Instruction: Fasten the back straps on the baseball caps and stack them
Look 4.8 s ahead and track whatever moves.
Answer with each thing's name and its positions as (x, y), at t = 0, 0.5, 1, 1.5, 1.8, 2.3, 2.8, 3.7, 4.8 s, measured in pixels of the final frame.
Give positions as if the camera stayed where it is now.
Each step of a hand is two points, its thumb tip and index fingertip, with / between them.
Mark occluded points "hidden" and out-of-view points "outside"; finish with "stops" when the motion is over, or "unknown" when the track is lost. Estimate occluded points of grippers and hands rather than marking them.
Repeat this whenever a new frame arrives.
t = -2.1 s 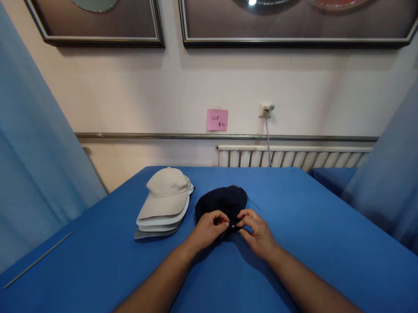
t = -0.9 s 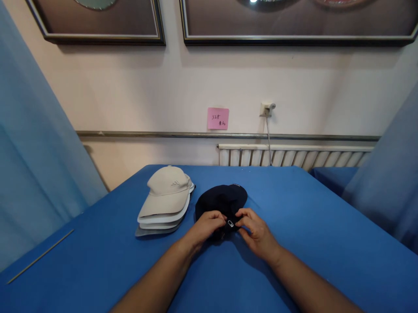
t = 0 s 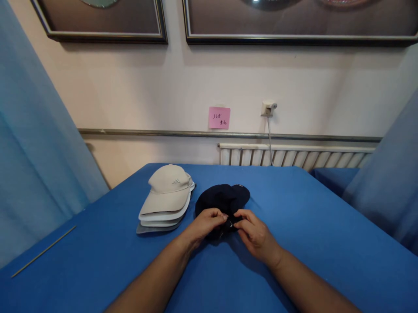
left hand: (229, 220)/(224, 224) (229, 226)/(225, 228) (238, 238)/(239, 218) (235, 231)/(237, 221) (240, 230)/(238, 223) (236, 222)/(232, 216) (231, 218)/(227, 211) (227, 219)/(233, 213) (225, 225)/(233, 224)
right hand: (243, 230)/(234, 228) (242, 232)/(233, 232) (243, 219)/(243, 224) (241, 219)/(243, 221) (239, 218)/(244, 220) (240, 222)/(241, 226) (243, 221)/(241, 216) (240, 226)/(236, 221) (248, 221)/(243, 210)

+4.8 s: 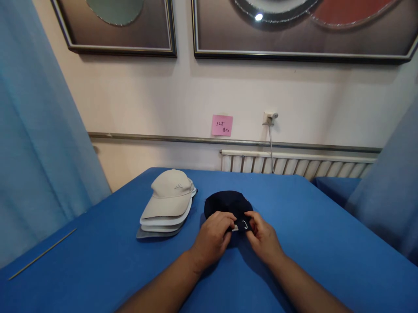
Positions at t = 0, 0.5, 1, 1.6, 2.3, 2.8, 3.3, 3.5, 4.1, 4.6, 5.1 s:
navy baseball cap: (229, 208) (228, 210) (232, 207) (232, 208) (234, 211) (238, 219) (242, 223) (242, 225) (240, 228) stops
left hand: (227, 232)/(235, 231) (227, 234)/(236, 232) (221, 223)/(227, 218) (230, 230)/(231, 226) (220, 225)/(223, 224) (230, 233)/(232, 236) (238, 242)/(237, 244) (228, 223)/(224, 231) (229, 221)/(224, 218) (225, 217)/(221, 215) (227, 214)/(222, 213)
right hand: (249, 229)/(245, 217) (237, 238)/(236, 231) (250, 227)/(249, 224) (253, 231)/(248, 226) (256, 238)/(243, 227) (248, 222)/(249, 224) (257, 217)/(260, 223) (259, 216)/(261, 223) (252, 221)/(255, 228) stops

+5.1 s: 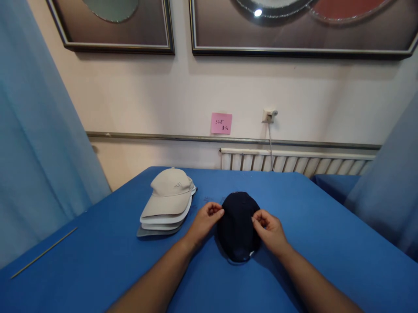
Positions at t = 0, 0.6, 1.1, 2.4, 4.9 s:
navy baseball cap: (238, 225) (238, 227) (232, 223) (227, 222) (298, 182)
left hand: (226, 212)/(222, 211) (223, 213)/(222, 215) (216, 207)/(216, 205) (209, 206)/(211, 207) (216, 213)/(217, 214)
right hand: (251, 219)/(254, 225) (268, 209)/(268, 213) (257, 211)/(258, 211) (257, 214)/(257, 212) (317, 192)/(315, 194)

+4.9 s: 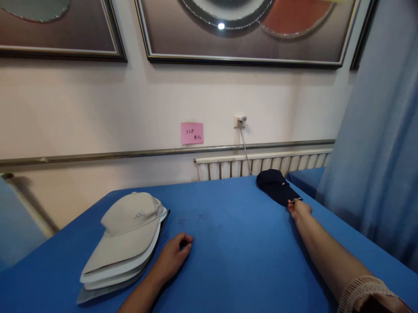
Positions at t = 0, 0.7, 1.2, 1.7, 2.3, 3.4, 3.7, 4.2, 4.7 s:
beige baseball cap: (127, 227) (127, 227) (127, 227) (127, 224) (131, 221) (129, 226) (144, 200) (211, 246) (218, 222)
left hand: (192, 244)/(193, 244) (191, 246)/(193, 245) (190, 251)/(194, 248) (143, 259)/(149, 230) (147, 239)/(139, 237) (121, 249)/(123, 248) (138, 226)/(133, 238) (187, 207)/(186, 215) (191, 205)/(189, 203)
right hand: (294, 194)/(293, 195) (291, 198)/(292, 198) (264, 227)/(266, 222) unknown

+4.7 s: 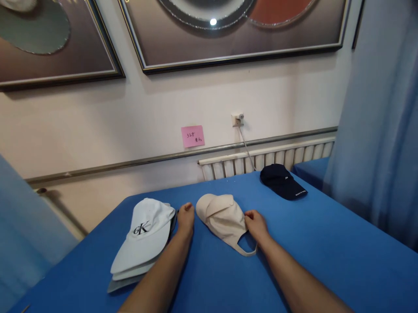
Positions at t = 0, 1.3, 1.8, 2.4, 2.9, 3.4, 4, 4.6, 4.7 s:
beige baseball cap: (223, 219) (213, 218) (215, 220) (213, 216) (214, 218) (219, 220) (213, 218) (218, 222) (217, 223)
left hand: (197, 205)/(195, 203) (210, 242)/(214, 235) (214, 248)/(219, 239) (205, 232)/(199, 238) (208, 235)/(205, 241) (218, 243)/(214, 249) (201, 238)/(204, 235) (209, 241)/(211, 236) (214, 240)/(213, 233)
right hand: (246, 217)/(244, 215) (225, 242)/(221, 230) (229, 234)/(224, 225) (223, 241)/(223, 220) (232, 231)/(228, 221) (230, 233)/(229, 214) (232, 229)/(225, 227) (229, 231)/(225, 227) (228, 232)/(223, 228)

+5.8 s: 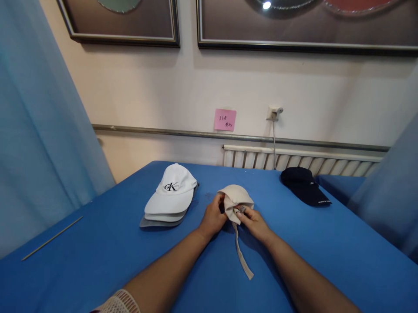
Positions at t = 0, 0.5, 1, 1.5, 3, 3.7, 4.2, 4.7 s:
left hand: (234, 211)/(230, 199) (223, 200)/(221, 198) (214, 196)/(212, 192) (217, 200)/(217, 197) (227, 208)/(232, 204) (234, 235)/(239, 234) (237, 240)/(246, 233) (239, 227)/(242, 229)
right hand: (237, 213)/(232, 210) (250, 204)/(245, 200) (261, 200)/(256, 205) (245, 207)/(249, 210) (244, 213)/(241, 213) stops

